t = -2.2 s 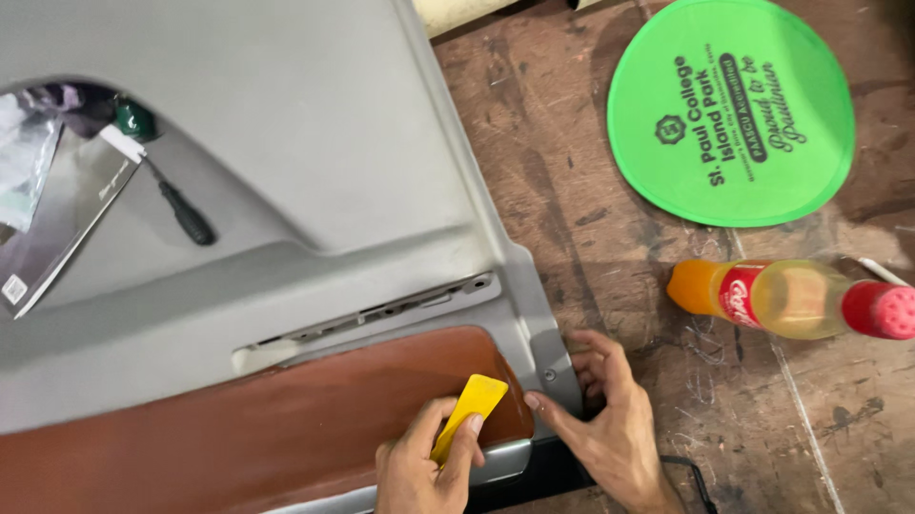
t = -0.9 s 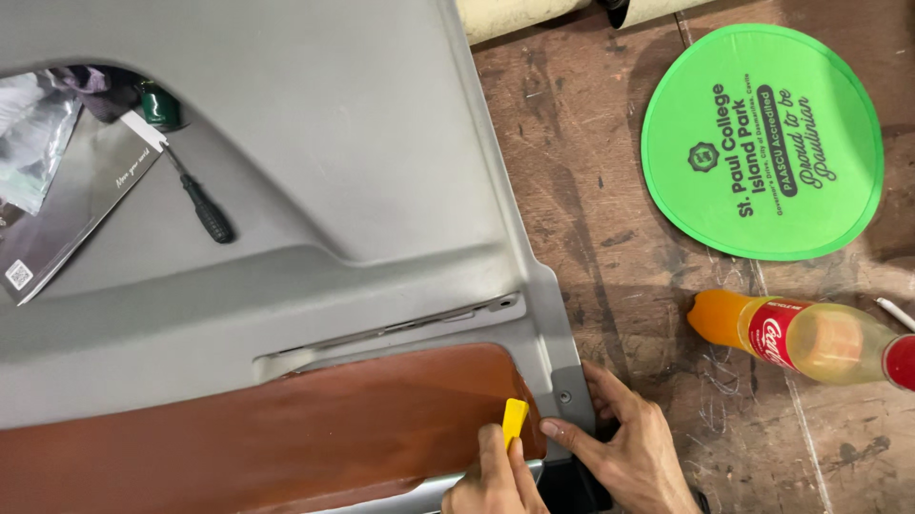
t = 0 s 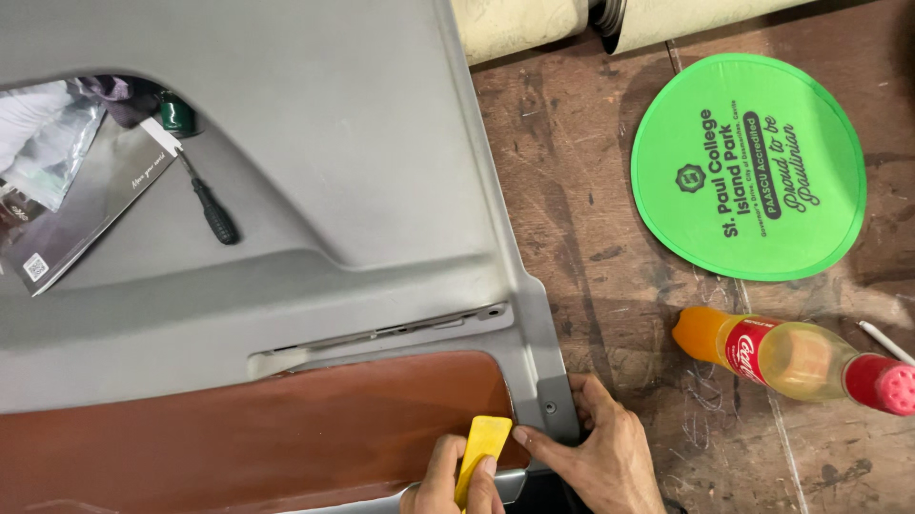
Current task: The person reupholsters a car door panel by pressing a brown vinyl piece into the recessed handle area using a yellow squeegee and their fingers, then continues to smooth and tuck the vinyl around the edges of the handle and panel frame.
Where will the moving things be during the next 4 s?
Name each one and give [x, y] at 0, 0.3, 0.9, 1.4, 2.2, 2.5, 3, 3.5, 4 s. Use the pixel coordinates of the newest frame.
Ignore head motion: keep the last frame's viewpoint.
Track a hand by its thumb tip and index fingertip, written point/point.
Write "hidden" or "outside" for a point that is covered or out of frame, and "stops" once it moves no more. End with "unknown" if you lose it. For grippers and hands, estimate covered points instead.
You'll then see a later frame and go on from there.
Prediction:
yellow plastic squeegee: [483, 454] [492, 447] [489, 450] [506, 449] [504, 438] [503, 434] [467, 427] [487, 430] [491, 444]
left hand: [483, 460]/[478, 451] [494, 454]/[491, 448] [491, 459]/[490, 450] [503, 464]/[488, 446] [502, 451]/[491, 429] [501, 447]/[486, 419] [471, 431]/[468, 415] [483, 446]/[483, 412] [488, 460]/[486, 431]
right hand: [517, 428]/[557, 387] [522, 427]/[552, 381] [540, 407]/[547, 384] [556, 362]/[540, 373] [548, 361]/[538, 374] [547, 368]/[540, 371] [502, 414]/[537, 371] [516, 421]/[554, 365] [526, 422]/[563, 368]

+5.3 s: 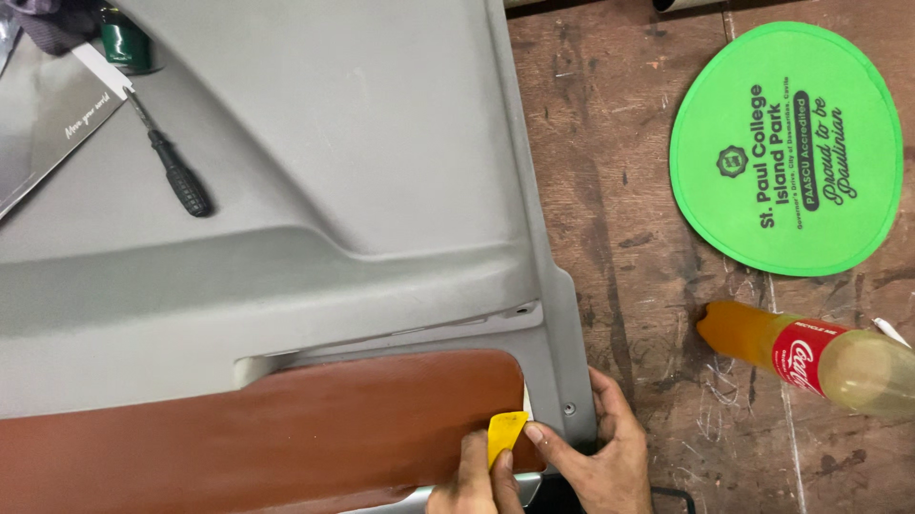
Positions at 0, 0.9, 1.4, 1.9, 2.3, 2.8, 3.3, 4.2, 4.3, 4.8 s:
yellow plastic squeegee: [503, 437] [508, 430] [453, 474] outside outside [511, 489] [506, 460] [500, 460] stops
left hand: [500, 456]/[487, 427] [510, 444]/[504, 407] [562, 443]/[557, 407] [511, 496]/[534, 461] [512, 456]/[538, 446] [534, 462]/[540, 449] [527, 441]/[526, 424] [512, 416]/[525, 414] [509, 415]/[524, 413] [516, 428]/[530, 419]
right hand: [534, 425]/[571, 367] [541, 426]/[575, 372] [597, 450]/[606, 409] outside/[594, 512] outside/[555, 474] [491, 506]/[527, 464] [489, 462]/[529, 433] [482, 441]/[521, 437] [480, 441]/[520, 436] [476, 442]/[519, 428]

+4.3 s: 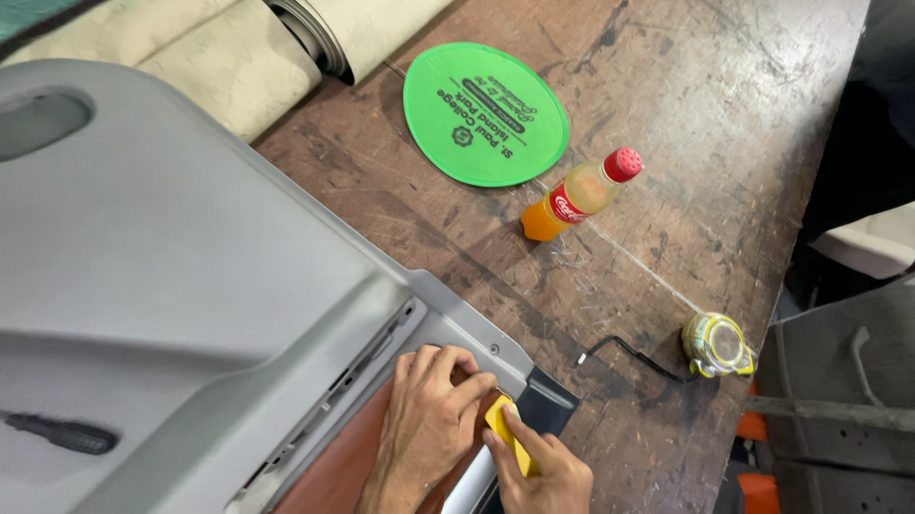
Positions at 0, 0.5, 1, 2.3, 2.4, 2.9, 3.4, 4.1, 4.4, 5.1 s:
yellow plastic squeegee: [508, 433] [503, 430] [506, 438] [473, 505] [475, 513] [479, 492] outside [463, 500] [472, 497] [466, 510]
left hand: [481, 393]/[488, 383] [490, 396]/[492, 382] [493, 394]/[492, 382] [491, 501]/[481, 493] [492, 501]/[480, 494] [496, 484]/[493, 487] [475, 513]/[465, 509] [477, 485]/[469, 489] [482, 481]/[474, 486] [478, 495]/[478, 490]
right hand: [490, 435]/[510, 405] [485, 436]/[501, 398] [490, 443]/[509, 410] [534, 430]/[523, 385] [534, 427]/[522, 383] [536, 427]/[527, 392] [534, 425]/[529, 382] [514, 417]/[509, 400] stops

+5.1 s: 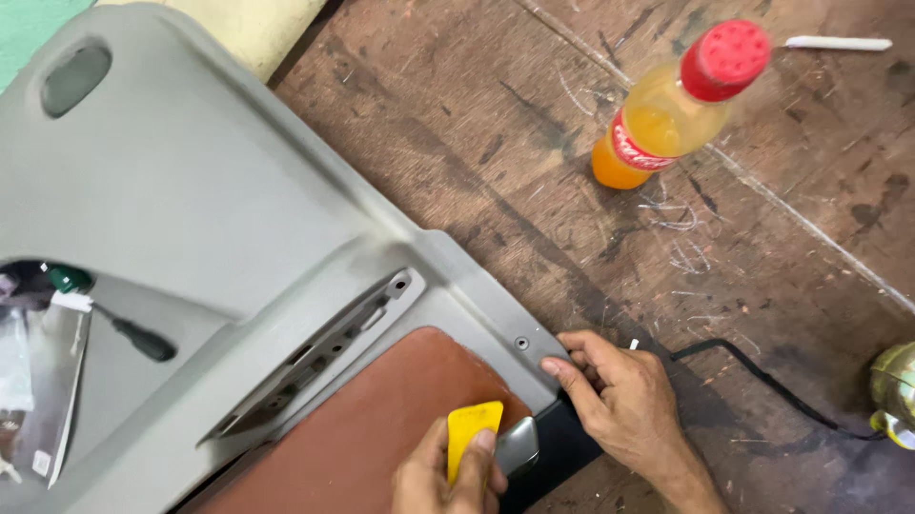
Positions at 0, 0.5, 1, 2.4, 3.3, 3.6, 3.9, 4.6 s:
yellow plastic squeegee: [470, 434] [477, 419] [483, 403] stops
left hand: [486, 427]/[493, 421] [492, 408]/[490, 406] [496, 391]/[498, 402] [488, 396]/[490, 417] [492, 398]/[495, 417] [490, 398]/[494, 424] [488, 398]/[493, 423] [495, 397]/[494, 414]

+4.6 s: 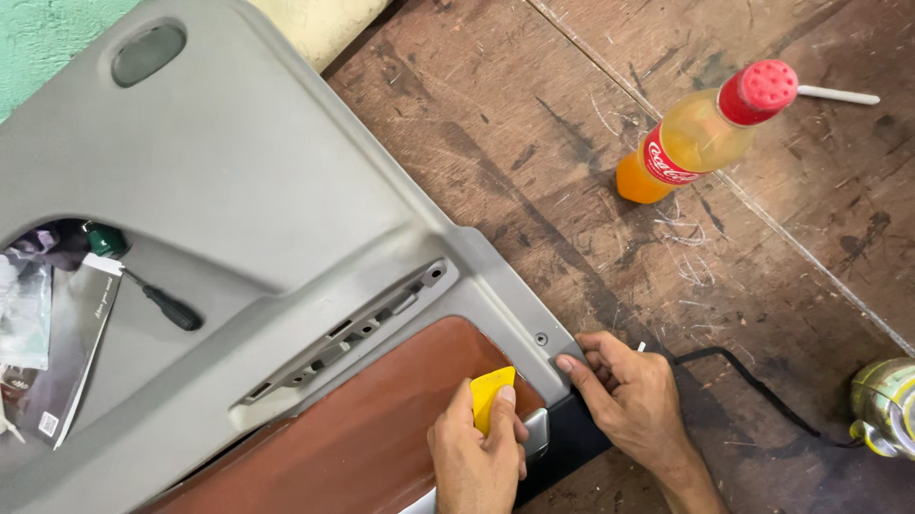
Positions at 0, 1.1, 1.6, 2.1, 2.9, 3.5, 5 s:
yellow plastic squeegee: [490, 397] [501, 383] [508, 375] [507, 395] [482, 402] [510, 391] [476, 352]
left hand: [509, 390]/[506, 407] [513, 375]/[500, 371] [519, 368]/[526, 378] [521, 394]/[527, 402] [497, 392]/[497, 393] [520, 391]/[513, 392] [490, 350]/[495, 364]
right hand: [565, 359]/[569, 348] [570, 358]/[579, 341] [580, 357]/[590, 342] stops

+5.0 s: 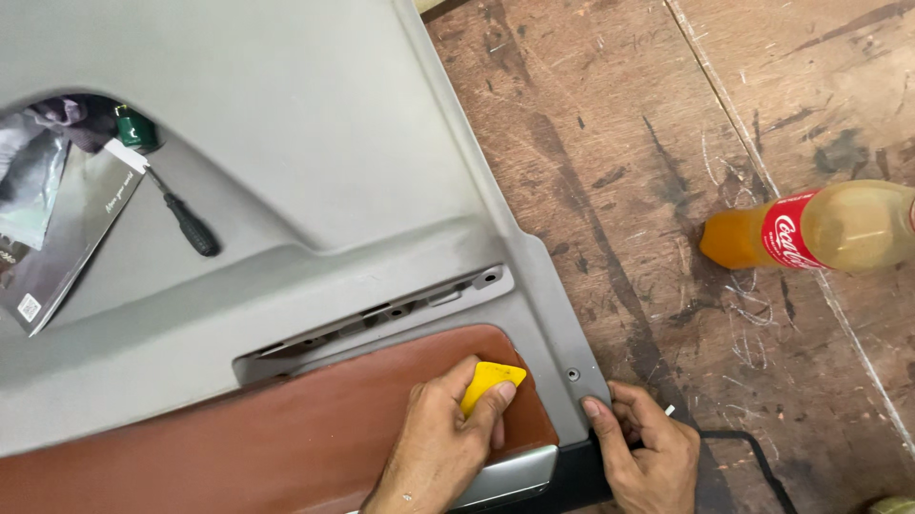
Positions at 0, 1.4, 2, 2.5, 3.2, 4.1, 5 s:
yellow plastic squeegee: [489, 384] [495, 393] [504, 393] [504, 387] [490, 397] [470, 388] [458, 384]
left hand: [506, 387]/[505, 401] [512, 393]/[508, 405] [510, 397]/[498, 391] [515, 401]/[501, 389] [496, 398]/[484, 385] [473, 389]/[469, 376] [482, 373]/[466, 372]

